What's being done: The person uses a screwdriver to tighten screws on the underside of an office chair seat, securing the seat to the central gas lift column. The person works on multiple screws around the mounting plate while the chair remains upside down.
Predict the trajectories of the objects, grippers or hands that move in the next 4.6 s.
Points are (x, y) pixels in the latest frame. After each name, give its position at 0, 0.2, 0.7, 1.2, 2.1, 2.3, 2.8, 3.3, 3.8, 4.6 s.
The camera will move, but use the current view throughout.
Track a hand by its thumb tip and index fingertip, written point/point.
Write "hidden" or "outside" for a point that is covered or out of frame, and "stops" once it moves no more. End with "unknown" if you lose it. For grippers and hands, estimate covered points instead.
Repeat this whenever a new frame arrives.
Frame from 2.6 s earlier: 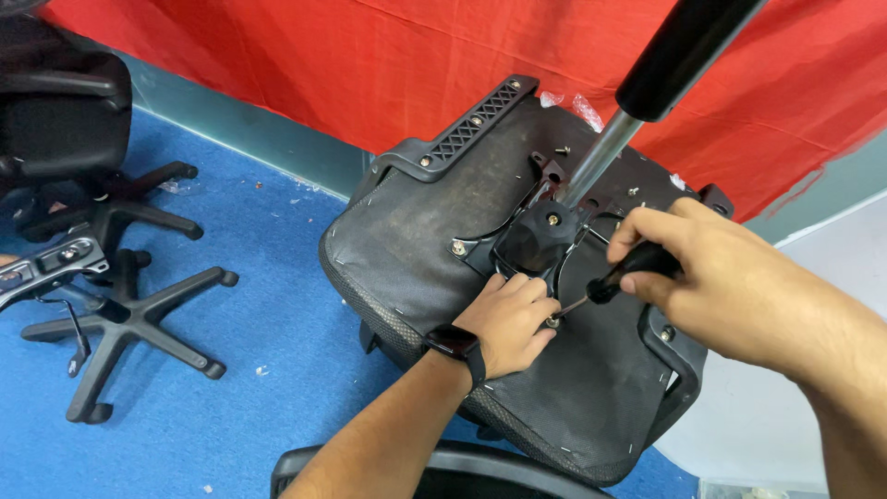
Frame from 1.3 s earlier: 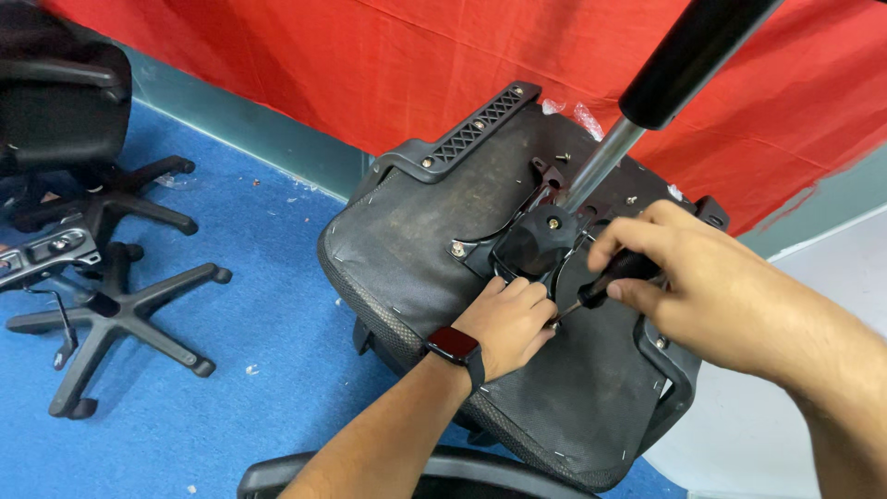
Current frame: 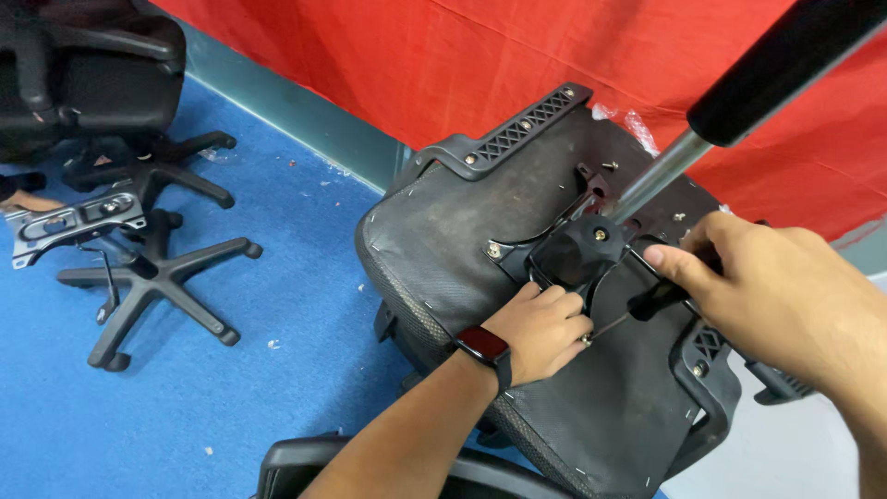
black-handled screwdriver: (651, 301) (659, 312) (652, 321) (651, 314) (643, 306) (639, 308) (634, 314) (649, 314) (648, 317) (629, 313)
left hand: (581, 349)/(583, 335) (583, 352)/(582, 339) (581, 358)/(584, 340) (573, 350)/(575, 334) (566, 348)/(575, 332) (564, 347)/(571, 333) (578, 345)/(572, 332) (577, 337)/(566, 324) stops
right hand: (669, 265)/(712, 275) (642, 314)/(656, 291) (663, 302)/(688, 310) (669, 289)/(719, 269) (640, 320)/(625, 283) (636, 291)/(690, 258) (633, 295)/(690, 240) (654, 306)/(671, 244) (643, 331)/(630, 278) (634, 290)/(667, 281)

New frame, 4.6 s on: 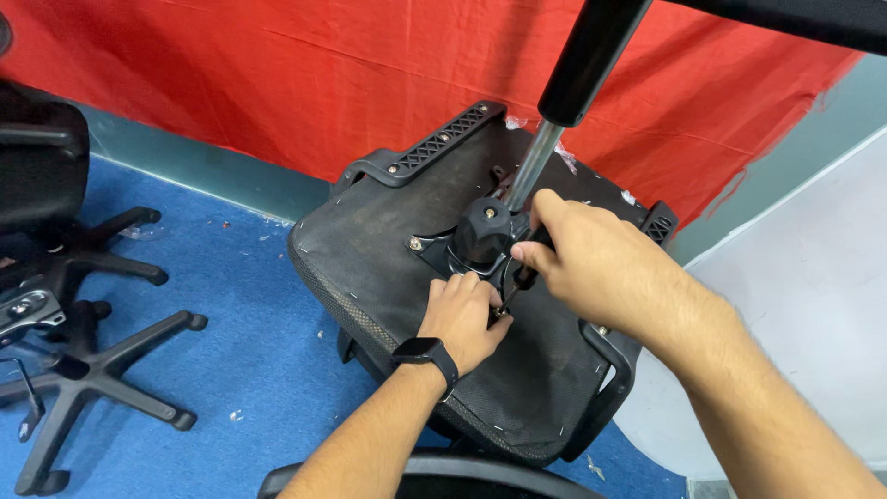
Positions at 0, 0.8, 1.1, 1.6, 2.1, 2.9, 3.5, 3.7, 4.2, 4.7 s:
right hand: (523, 256)/(549, 243) (527, 285)/(515, 277) (519, 252)/(558, 244) (520, 258)/(555, 221) (525, 276)/(517, 229) (527, 268)/(518, 254) (521, 276)/(510, 218) (524, 252)/(556, 241) (537, 257)/(564, 250) (531, 258)/(544, 253)

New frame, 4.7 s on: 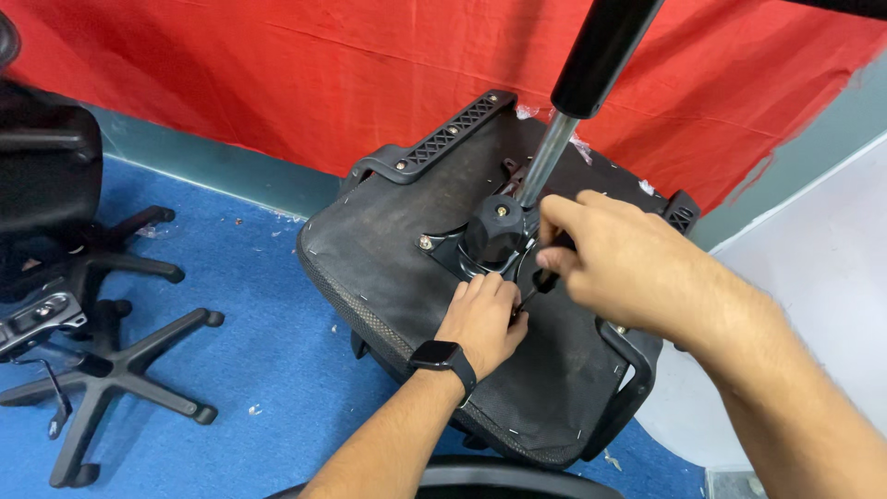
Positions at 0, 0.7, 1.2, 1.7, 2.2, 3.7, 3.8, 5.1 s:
black-handled screwdriver: (546, 277) (546, 278) (527, 283) hidden hidden hidden hidden hidden
right hand: (546, 261)/(559, 255) (543, 249)/(582, 240) (525, 260)/(542, 232) (530, 279)/(514, 227) (528, 259)/(568, 222) (520, 252)/(558, 236) (530, 284)/(522, 249) (519, 263)/(550, 234)

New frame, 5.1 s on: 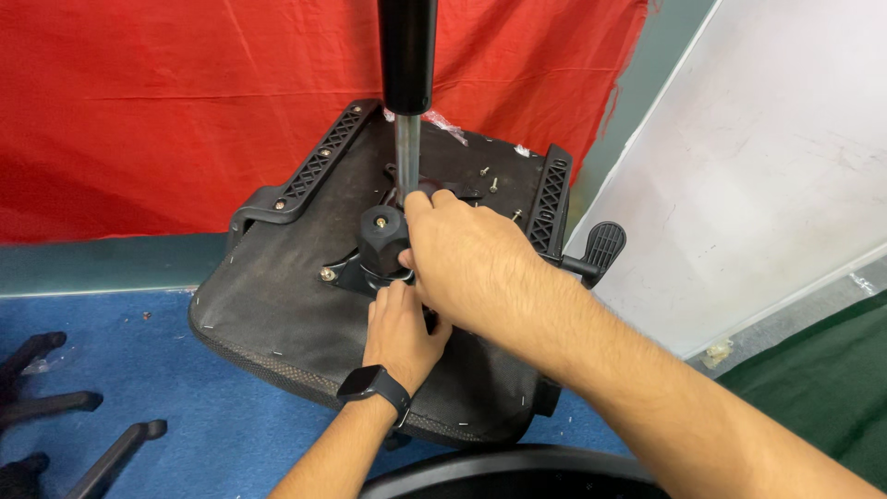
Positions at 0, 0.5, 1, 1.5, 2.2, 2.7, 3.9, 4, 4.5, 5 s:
black-handled screwdriver: hidden hidden hidden hidden (427, 296) (431, 293) hidden hidden hidden (427, 275)
right hand: (411, 266)/(431, 229) (413, 262)/(436, 231) (403, 260)/(437, 226) (408, 263)/(448, 235) (419, 275)/(427, 247) (432, 262)/(425, 236) (419, 278)/(384, 220) (384, 273)/(398, 200) (414, 270)/(398, 244) (418, 263)/(407, 237)

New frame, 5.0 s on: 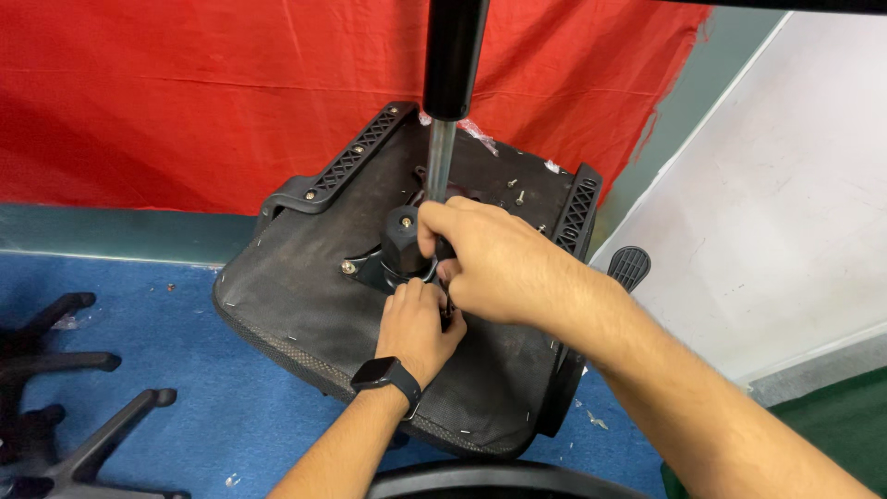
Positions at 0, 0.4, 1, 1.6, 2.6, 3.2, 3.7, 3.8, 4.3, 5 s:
black-handled screwdriver: (446, 287) (445, 283) (459, 267) (459, 275) (466, 284) (546, 294) (542, 321) (543, 321) (537, 334) (548, 338)
metal screw with washer: (446, 313) (445, 311) (444, 321) (445, 320) (443, 323) (441, 310) hidden hidden hidden (498, 287)
left hand: (454, 314)/(439, 309) (454, 315)/(440, 309) (456, 314)/(440, 307) (452, 320)/(441, 306) (454, 313)/(439, 306) (444, 310)/(433, 298) (444, 321)/(446, 314) (444, 322)/(446, 314) (454, 309)/(458, 302) (437, 319)/(444, 313)
right hand: (438, 274)/(430, 246) (432, 255)/(465, 234) (459, 279)/(450, 256) (456, 255)/(493, 222) (458, 267)/(472, 243) (599, 288)/(593, 289) (548, 360)/(532, 329) (545, 370)/(541, 339) (542, 381)/(541, 353) (555, 382)/(551, 356)

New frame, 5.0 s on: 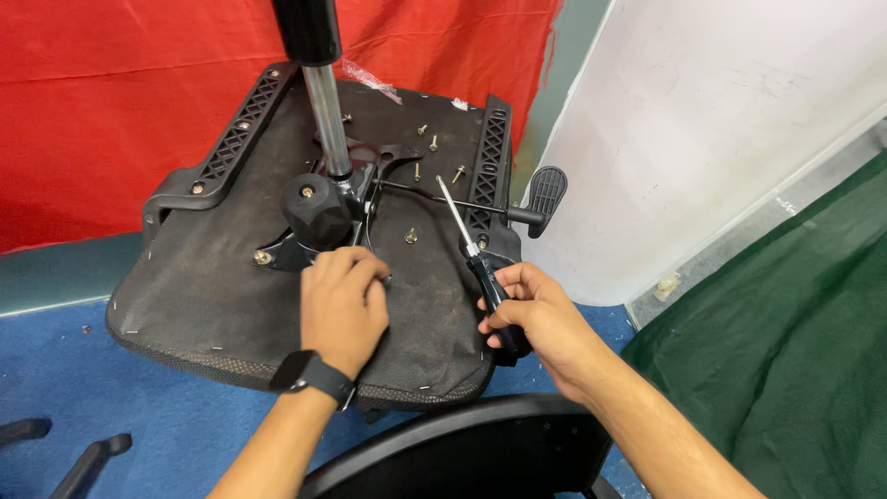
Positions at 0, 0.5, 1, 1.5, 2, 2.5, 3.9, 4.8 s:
black-handled screwdriver: (484, 274) (463, 297) (475, 310) (431, 313) (391, 258) (363, 251) (364, 231) (358, 229)
black office chair seat with gas lift column: (324, 245) (324, 245) (340, 240) (342, 235) (337, 235) (338, 234) (320, 242) (320, 242)
left hand: (373, 278)/(379, 271) (290, 260)/(275, 231) (289, 256)/(279, 240) (298, 269)/(288, 251) (316, 273)/(308, 263) (346, 279)/(341, 271) (335, 288)/(334, 280) (333, 288)/(331, 280)
right hand: (496, 315)/(490, 292) (484, 343)/(475, 318) (497, 349)/(491, 329) (448, 344)/(445, 309) (386, 278)/(390, 230) (349, 267)/(358, 232) (338, 254)/(357, 216) (336, 251)/(356, 219)

